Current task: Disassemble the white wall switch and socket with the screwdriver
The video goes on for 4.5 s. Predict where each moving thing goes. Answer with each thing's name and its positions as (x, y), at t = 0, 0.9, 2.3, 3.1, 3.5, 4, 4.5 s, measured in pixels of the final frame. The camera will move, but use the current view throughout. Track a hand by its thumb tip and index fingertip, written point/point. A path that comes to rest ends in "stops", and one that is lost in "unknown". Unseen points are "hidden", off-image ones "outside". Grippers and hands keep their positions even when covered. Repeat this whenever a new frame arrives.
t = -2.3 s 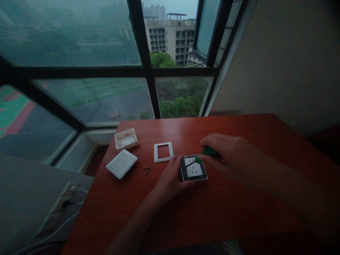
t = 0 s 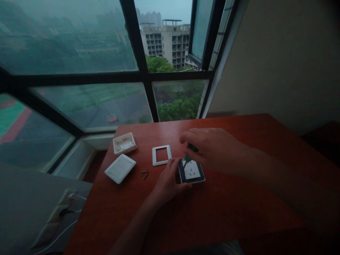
right hand: (188, 150)/(185, 146) (191, 154)/(184, 148) (187, 149)/(188, 144) (191, 154)/(189, 149) (191, 154)/(184, 147) (195, 156)/(183, 146) (190, 153)/(188, 142)

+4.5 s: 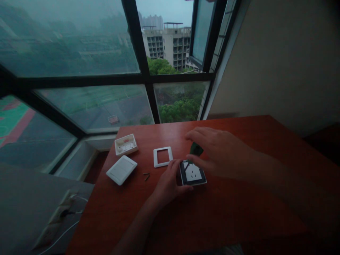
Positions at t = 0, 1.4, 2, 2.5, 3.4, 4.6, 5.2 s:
green-handled screwdriver: (193, 154) (194, 157) (198, 158) (209, 154) (220, 155) (209, 159) (209, 159)
black-rimmed socket module: (193, 172) (192, 172) (192, 173) (192, 172) (189, 172) (191, 162) (191, 160)
white mounting box: (195, 183) (195, 184) (194, 183) (195, 183) (194, 183) (203, 180) (203, 180)
left hand: (191, 190)/(186, 161) (189, 187)/(185, 161) (181, 175)/(185, 174) (182, 171)/(181, 174) (176, 174)/(179, 177) (181, 166)/(182, 169) (178, 171)/(179, 174)
right hand: (192, 155)/(189, 144) (195, 154)/(187, 146) (206, 163)/(195, 158) (220, 157)/(210, 149) (227, 151)/(224, 141) (198, 161)/(196, 161) (198, 159)/(197, 161)

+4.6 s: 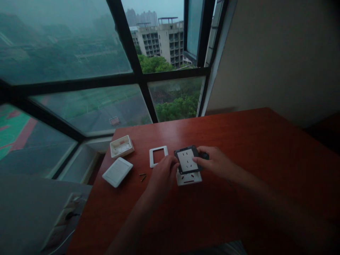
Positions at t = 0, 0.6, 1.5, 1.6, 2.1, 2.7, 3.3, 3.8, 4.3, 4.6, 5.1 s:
green-handled screwdriver: (205, 157) (205, 156) (205, 159) (205, 159) (202, 164) (202, 165) (210, 172) (204, 164) stops
black-rimmed socket module: (188, 160) (187, 158) (186, 163) (184, 164) (182, 171) (180, 173) (181, 175) (180, 173) (184, 171) stops
small metal screw: (177, 162) (176, 165) (158, 179) (155, 180) (145, 188) (145, 188) (145, 188) (145, 188) (145, 188) (145, 188) hidden
left hand: (177, 165)/(178, 168) (174, 170)/(175, 174) (155, 180)/(155, 179) (164, 179)/(166, 173) (183, 173)/(183, 163) (180, 172)/(182, 166) (182, 174)/(184, 165) (182, 171)/(183, 165) (184, 171)/(184, 162) (185, 175)/(188, 173) (146, 180)/(148, 177)
right hand: (194, 159)/(192, 159) (194, 158)/(193, 159) (193, 162)/(191, 163) (192, 163)/(189, 164) (190, 169)/(187, 169) (190, 171)/(180, 171) (193, 170)/(187, 172) (191, 167)/(186, 165) (191, 167)/(187, 166) (191, 165)/(188, 164) (192, 164)/(188, 163)

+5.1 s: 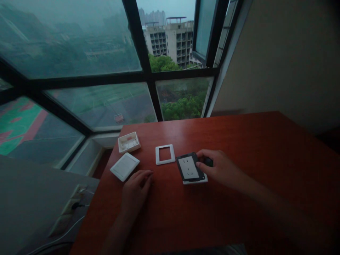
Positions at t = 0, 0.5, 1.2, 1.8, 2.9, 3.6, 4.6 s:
green-handled screwdriver: (209, 163) (209, 162) (229, 171) (223, 169) (212, 155) (189, 151) (198, 158)
black-rimmed socket module: (190, 167) (189, 168) (171, 168) (166, 169) (178, 175) (176, 178) (176, 178)
white mounting box: (197, 181) (197, 181) (197, 181) (197, 181) (201, 159) (163, 139) (153, 136)
left hand: (151, 176)/(153, 174) (159, 174)/(159, 165) (174, 177)/(172, 153) (170, 178)/(167, 155) (185, 183)/(184, 160) (168, 152)/(168, 155) (168, 162)/(170, 152)
right hand: (198, 164)/(194, 163) (198, 164)/(193, 163) (216, 152)/(208, 141) (229, 146)/(223, 148) (211, 162)/(211, 160) (187, 157)/(190, 159) (193, 163)/(197, 165)

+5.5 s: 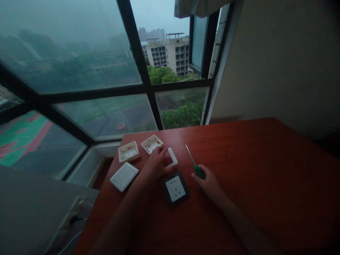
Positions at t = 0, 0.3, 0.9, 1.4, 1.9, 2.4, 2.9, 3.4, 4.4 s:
green-handled screwdriver: (195, 167) (195, 167) (192, 169) (196, 169) (200, 168) (203, 167) (197, 168) stops
black-rimmed socket module: (175, 188) (175, 188) (179, 187) (183, 182) (184, 178) (185, 176) (184, 180) stops
white square cover frame: (168, 159) (173, 169) (179, 187) (182, 182) (183, 179) (184, 176) (183, 180) stops
left hand: (174, 165)/(170, 149) (176, 177)/(173, 156) (183, 198)/(180, 173) (179, 185)/(175, 168) (183, 183)/(173, 167) (186, 187)/(173, 165) (186, 193)/(182, 169) (186, 196)/(185, 170) (184, 187)/(176, 165)

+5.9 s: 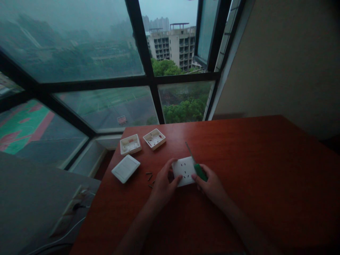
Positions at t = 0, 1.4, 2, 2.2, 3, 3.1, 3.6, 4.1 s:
green-handled screwdriver: (196, 166) (194, 164) (194, 166) (193, 166) (173, 158) (170, 160) (165, 162) (165, 162)
black-rimmed socket module: (184, 171) (158, 158) (154, 159) (153, 159) stops
white square cover frame: (184, 171) (159, 158) (154, 159) (153, 159) stops
left hand: (180, 176)/(177, 161) (163, 165)/(159, 148) (155, 167)/(156, 151) (155, 166)/(155, 152) (187, 194)/(191, 194) (187, 196)/(191, 194) (197, 188)/(200, 189) (197, 184)/(200, 185)
right hand: (192, 174)/(194, 169) (193, 169)/(192, 171) (193, 171)/(192, 172) (193, 171)/(192, 172) (178, 168)/(174, 156) (179, 168)/(175, 157) (197, 167)/(196, 172) (197, 167)/(195, 172)

